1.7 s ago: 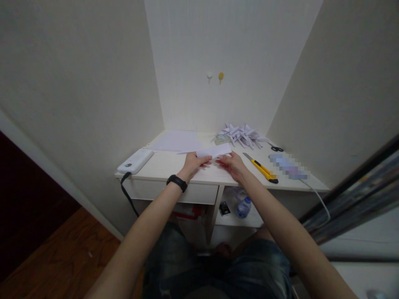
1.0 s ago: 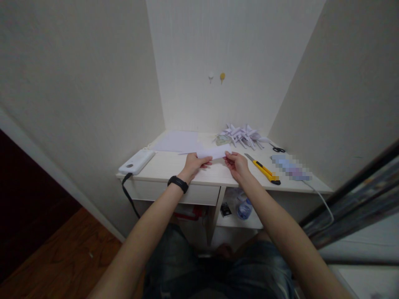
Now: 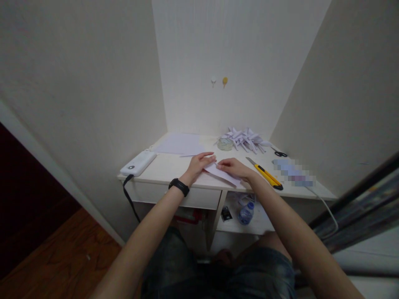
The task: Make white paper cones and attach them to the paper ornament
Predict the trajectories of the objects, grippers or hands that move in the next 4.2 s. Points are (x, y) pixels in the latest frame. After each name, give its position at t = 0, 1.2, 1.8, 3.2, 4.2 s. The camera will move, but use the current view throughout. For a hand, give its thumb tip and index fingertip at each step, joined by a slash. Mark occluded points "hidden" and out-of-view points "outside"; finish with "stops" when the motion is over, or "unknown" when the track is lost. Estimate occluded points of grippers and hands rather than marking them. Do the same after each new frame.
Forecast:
left hand: (215, 159)/(215, 157) (220, 169)/(218, 168) stops
right hand: (216, 168)/(217, 169) (229, 171)/(227, 166) (230, 170)/(228, 168) (230, 172)/(229, 168) (231, 169)/(230, 168)

